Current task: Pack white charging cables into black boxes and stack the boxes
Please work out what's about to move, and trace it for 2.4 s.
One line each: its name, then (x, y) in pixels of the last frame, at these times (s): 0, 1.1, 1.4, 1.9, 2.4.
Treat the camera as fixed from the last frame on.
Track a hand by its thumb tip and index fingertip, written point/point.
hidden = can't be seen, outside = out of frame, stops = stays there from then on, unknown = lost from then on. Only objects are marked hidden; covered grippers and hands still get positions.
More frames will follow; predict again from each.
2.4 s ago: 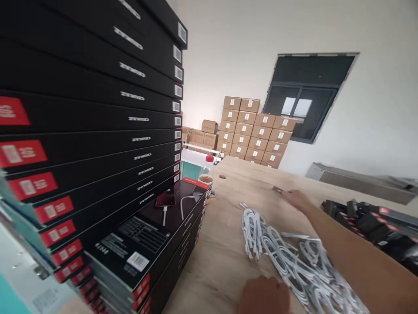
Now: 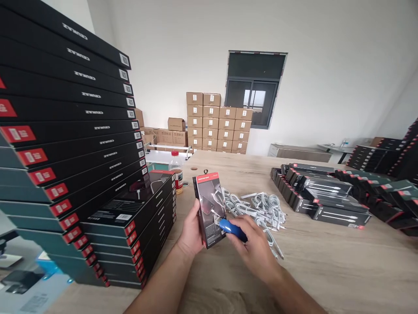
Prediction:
black cable box with red top: (211, 209) (213, 210) (213, 203) (226, 217) (226, 222)
blue utility knife: (232, 229) (243, 219) (237, 235) (252, 232) (290, 243)
left hand: (200, 196)/(217, 199) (202, 198)/(222, 200) (214, 203)/(217, 193) (230, 221)/(235, 211) (215, 201)/(234, 210)
right hand: (231, 232)/(227, 224) (240, 220)/(239, 214) (231, 230)/(232, 227) (246, 213)/(249, 215) (281, 224)/(286, 223)

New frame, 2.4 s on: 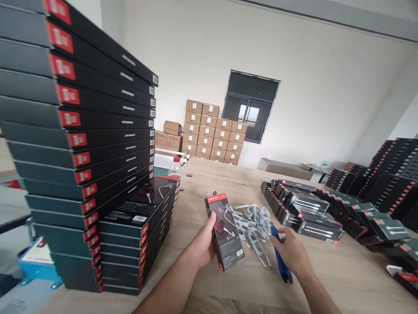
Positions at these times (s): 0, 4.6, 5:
black cable box with red top: (225, 231) (225, 226) (220, 223)
blue utility knife: (280, 255) (314, 277) (314, 277)
left hand: (216, 210)/(232, 220) (223, 215)/(226, 215) (225, 214)/(221, 207)
right hand: (272, 236)/(276, 236) outside (219, 236)/(216, 227)

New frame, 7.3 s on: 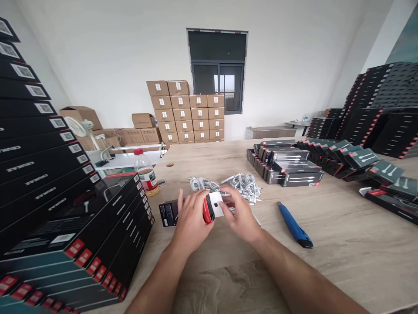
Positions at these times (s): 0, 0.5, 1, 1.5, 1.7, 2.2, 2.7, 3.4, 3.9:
black cable box with red top: (186, 211) (183, 219) (180, 237) (178, 240) (177, 243) (181, 222) (210, 215) (203, 210) (216, 219)
coiled white charging cable: hidden hidden (226, 202) (227, 186) (241, 181) hidden hidden hidden hidden
left hand: (210, 213)/(212, 194) (211, 212)/(213, 193) (214, 217)/(210, 196) (212, 225)/(209, 205) (212, 225)/(207, 205) (209, 209)/(199, 185) (223, 229)/(204, 183) (198, 196)/(188, 189) (204, 206)/(201, 203)
right hand: (222, 204)/(218, 190) (217, 210)/(209, 208) (239, 185)/(240, 180) (241, 184)/(240, 187) (248, 180)/(248, 178) (213, 209)/(207, 197) (221, 209)/(221, 216) (214, 217)/(220, 200) (229, 202)/(231, 197)

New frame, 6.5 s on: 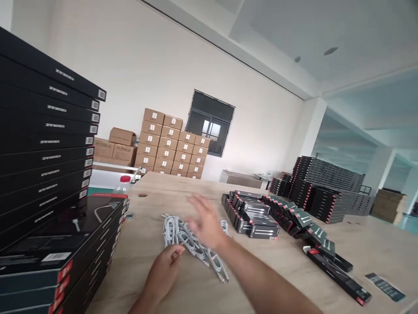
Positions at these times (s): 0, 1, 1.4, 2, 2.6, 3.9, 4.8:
black cable box with red top: hidden (227, 222) (183, 268) (174, 253) (180, 246) (166, 242) (179, 268)
blue utility knife: (261, 286) (261, 286) (241, 264) (208, 227) (197, 247) (187, 261) (202, 244)
right hand: (189, 219)/(188, 200) (236, 245)/(227, 233) (232, 272)/(229, 254) (209, 232)/(210, 227) (192, 255)/(195, 253) (186, 270)/(187, 262) (200, 249)/(202, 243)

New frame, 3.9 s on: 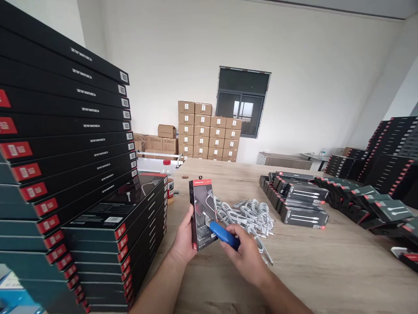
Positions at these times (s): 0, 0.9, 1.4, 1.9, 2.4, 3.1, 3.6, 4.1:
black cable box with red top: (204, 214) (217, 238) (216, 224) (201, 219) (199, 218) (204, 218) (207, 209) (214, 217)
blue utility knife: (223, 234) (237, 221) (243, 218) (238, 237) (250, 281) stops
left hand: (196, 204)/(212, 205) (215, 215)/(226, 237) (210, 208)/(225, 221) (199, 205)/(207, 209) (201, 204)/(206, 207) (203, 206)/(208, 209) (204, 200)/(210, 197) (205, 204)/(220, 207)
right hand: (224, 241)/(225, 234) (236, 224)/(239, 218) (240, 221)/(243, 217) (242, 244)/(243, 241) (227, 269)/(218, 247) (268, 218)/(267, 226) unknown

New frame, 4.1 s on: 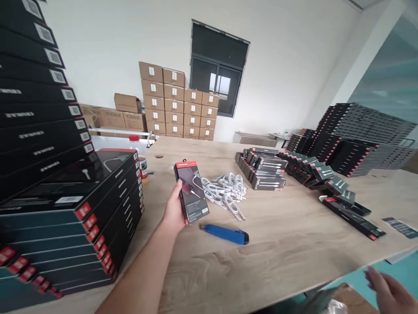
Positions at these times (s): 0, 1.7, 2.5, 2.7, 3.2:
black cable box with red top: (191, 192) (204, 198) (189, 195) (196, 198) (214, 227)
blue utility knife: (225, 234) (251, 194) (282, 228) stops
left hand: (182, 180)/(197, 182) (205, 211)/(205, 186) (190, 185)/(197, 186) (203, 196)/(203, 196) (215, 224)/(220, 215)
right hand: (362, 261)/(359, 274) (248, 198)/(248, 200) (200, 194)/(210, 207) (211, 192)/(218, 205) (250, 175)/(253, 184)

